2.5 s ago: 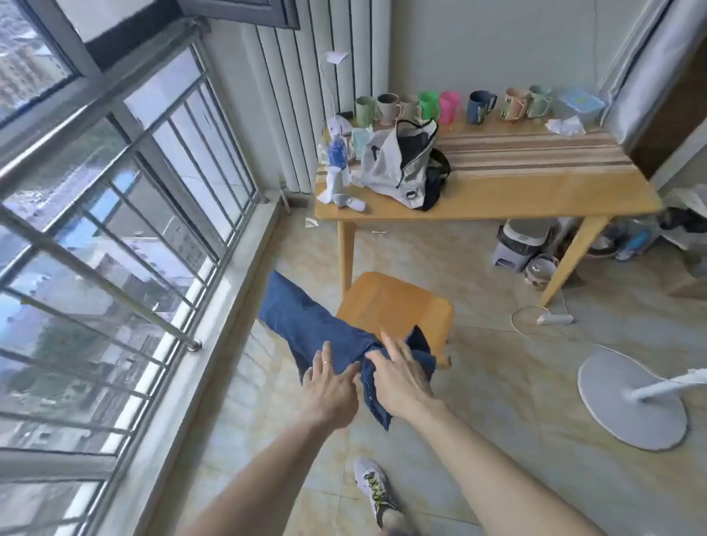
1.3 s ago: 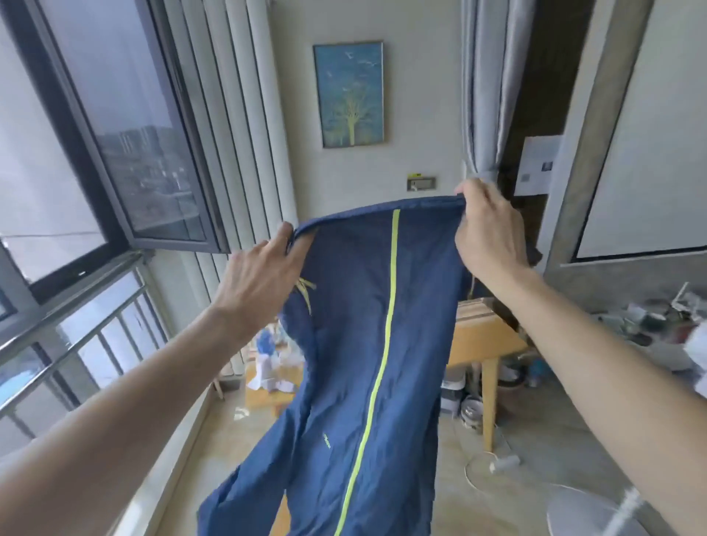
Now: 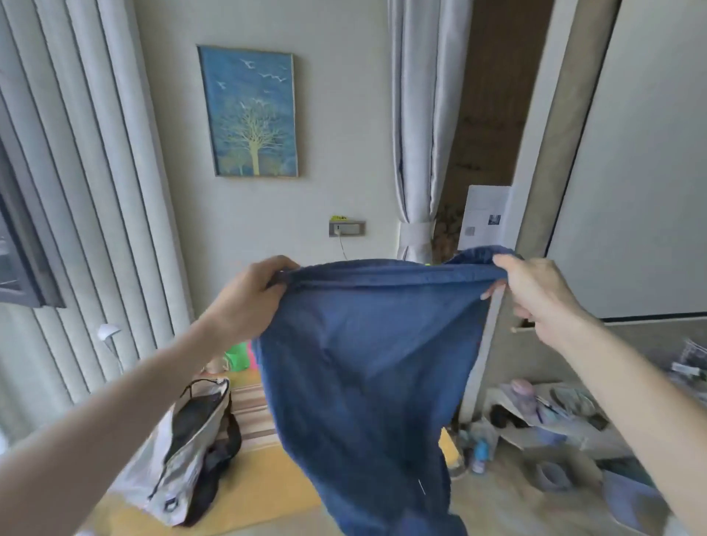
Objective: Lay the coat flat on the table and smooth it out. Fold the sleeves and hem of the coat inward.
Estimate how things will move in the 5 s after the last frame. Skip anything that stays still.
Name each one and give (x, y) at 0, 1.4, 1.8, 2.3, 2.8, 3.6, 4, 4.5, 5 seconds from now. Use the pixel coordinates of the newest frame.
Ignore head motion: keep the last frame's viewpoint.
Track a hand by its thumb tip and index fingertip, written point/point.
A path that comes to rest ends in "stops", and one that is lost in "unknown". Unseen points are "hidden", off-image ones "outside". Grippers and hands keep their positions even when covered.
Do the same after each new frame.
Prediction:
navy blue hooded coat: (370, 381) (317, 287) (316, 382) (325, 430) (324, 422) (323, 415) (332, 404) (336, 401) (340, 388)
left hand: (282, 279)/(305, 282) (216, 268)/(227, 257) (223, 438)/(239, 425) (261, 524)/(245, 531) (301, 446)/(293, 446) (354, 392)/(351, 379) (359, 390)/(351, 379) (382, 389)/(372, 377) (380, 370)/(376, 371)
right hand: (499, 254)/(491, 271) (412, 261)/(409, 254) (410, 396)/(399, 386) (409, 487)/(405, 480) (355, 426)/(356, 417) (399, 383)/(406, 383) (470, 360)/(470, 357) unknown

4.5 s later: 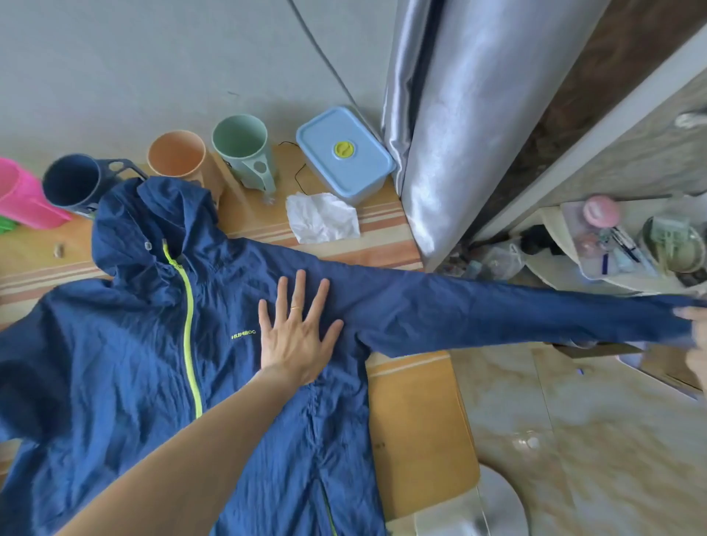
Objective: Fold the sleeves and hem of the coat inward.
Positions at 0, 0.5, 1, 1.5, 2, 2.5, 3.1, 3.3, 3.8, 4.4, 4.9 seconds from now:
navy blue hooded coat: (204, 387) (191, 399) (172, 419) (181, 415) (92, 425) (2, 465) outside outside (121, 424) (187, 403) (175, 403)
left hand: (339, 320)/(320, 279) (329, 301)/(324, 281) (137, 352)/(140, 350) (99, 377)/(73, 340) outside outside outside outside (22, 336)/(23, 302) outside outside

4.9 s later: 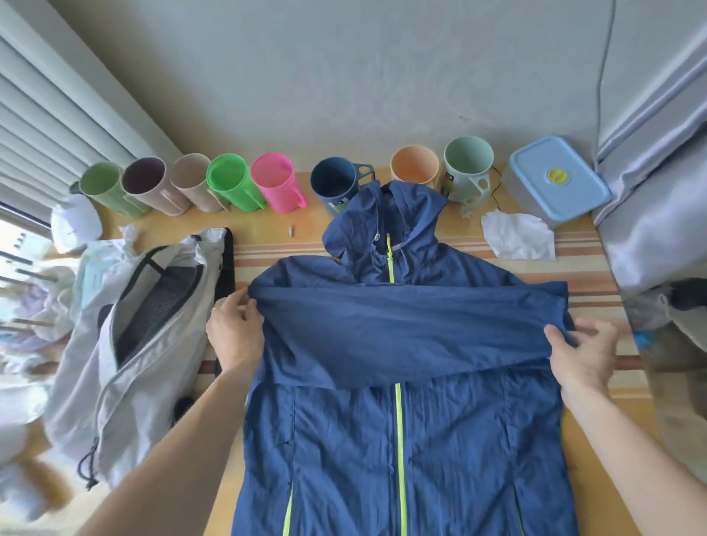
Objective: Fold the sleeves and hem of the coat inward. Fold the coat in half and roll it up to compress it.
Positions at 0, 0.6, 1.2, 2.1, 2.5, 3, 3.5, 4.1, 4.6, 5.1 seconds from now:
navy blue hooded coat: (398, 376) (398, 358) (397, 357) (404, 397) (403, 405) (397, 420) (403, 436) (404, 449) (409, 512) (392, 382)
left hand: (249, 303)/(246, 291) (327, 295)/(332, 276) (363, 332)/(365, 299) (364, 317)/(342, 328) (361, 337)/(332, 304) (376, 413)/(367, 364) outside/(294, 498) outside outside (273, 364)/(261, 317)
right hand: (550, 327)/(580, 325) (451, 294)/(462, 274) (427, 259)/(418, 254) (446, 343)/(475, 326) (442, 356)/(449, 328) (418, 419)/(434, 370) outside/(501, 522) outside outside (484, 369)/(512, 321)

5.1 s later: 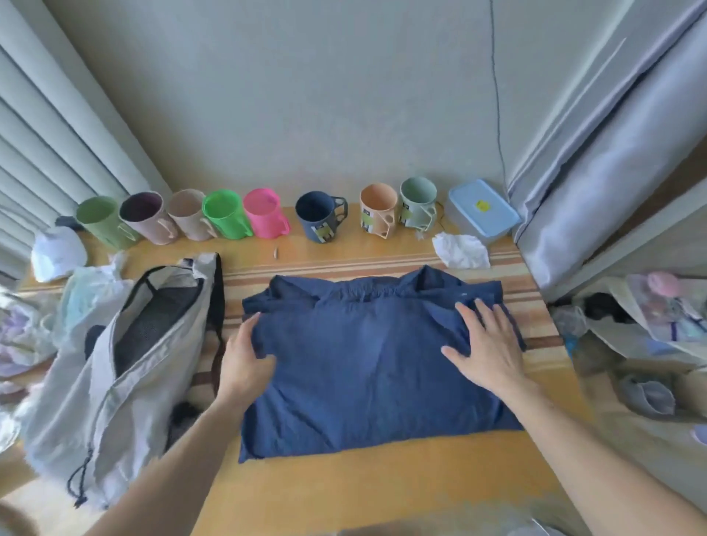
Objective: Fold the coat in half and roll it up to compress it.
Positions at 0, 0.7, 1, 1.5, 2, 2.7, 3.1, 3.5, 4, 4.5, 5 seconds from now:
navy blue hooded coat: (376, 367) (368, 330) (374, 335) (384, 335) (448, 291) (464, 321) (463, 323) (467, 313) (452, 304) (487, 283) (495, 292)
left hand: (273, 356)/(259, 317) (273, 271)/(270, 259) (334, 324)/(331, 296) (283, 346)/(250, 339) (480, 300)/(480, 269) (428, 335)/(429, 311) (416, 386)/(426, 349) (424, 341)/(407, 360) (416, 297)/(379, 313) (474, 275)/(469, 275) (493, 309)/(496, 285)
right hand: (447, 346)/(464, 306) (460, 266)/(459, 252) (376, 328)/(378, 297) (358, 351)/(365, 319) (494, 280)/(486, 262) (465, 348)/(473, 316) (476, 413)/(466, 368) (499, 300)/(498, 290) (433, 320)/(439, 296) (479, 283)/(467, 281) (502, 305)/(509, 284)

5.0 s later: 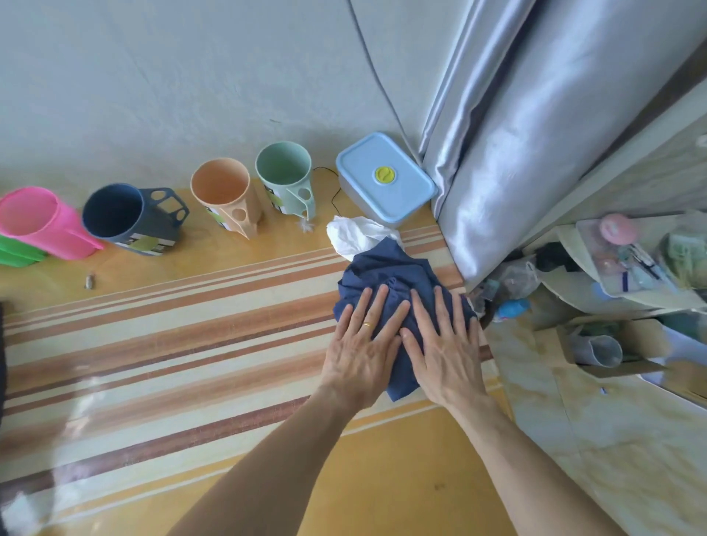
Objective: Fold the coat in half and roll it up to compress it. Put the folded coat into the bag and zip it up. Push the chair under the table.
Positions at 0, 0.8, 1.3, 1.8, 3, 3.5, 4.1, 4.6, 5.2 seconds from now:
navy blue hooded coat: (398, 309) (217, 459) outside outside outside outside hidden hidden hidden
left hand: (394, 336)/(399, 298) (211, 479)/(186, 434) outside outside outside outside outside outside unknown
right hand: (408, 327)/(420, 290) (247, 490)/(254, 425) outside outside outside outside outside outside outside

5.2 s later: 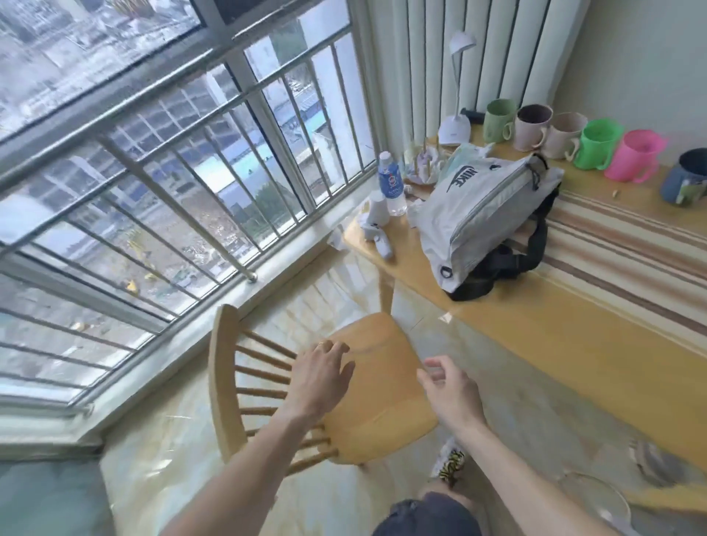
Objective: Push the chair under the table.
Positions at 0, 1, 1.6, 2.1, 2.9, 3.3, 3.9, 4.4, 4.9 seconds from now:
wooden chair: (348, 392) (358, 390) (355, 396) (354, 398) (430, 376) (472, 394) (477, 407) (479, 405) (495, 389)
left hand: (355, 356)/(348, 344) (212, 337)/(222, 323) (218, 326)/(218, 327) (206, 329)/(232, 325) (341, 281)/(344, 275) (411, 298)/(411, 290) (447, 320)/(450, 317) (484, 330)/(457, 334) (472, 328)/(454, 334)
right hand: (420, 369)/(422, 365) (232, 424)/(230, 443) (256, 473)/(276, 497) (242, 470)/(264, 473) (439, 410)/(452, 414) (554, 414)/(572, 413) (611, 432)/(627, 426) (566, 401)/(574, 435) (571, 396)/(576, 433)

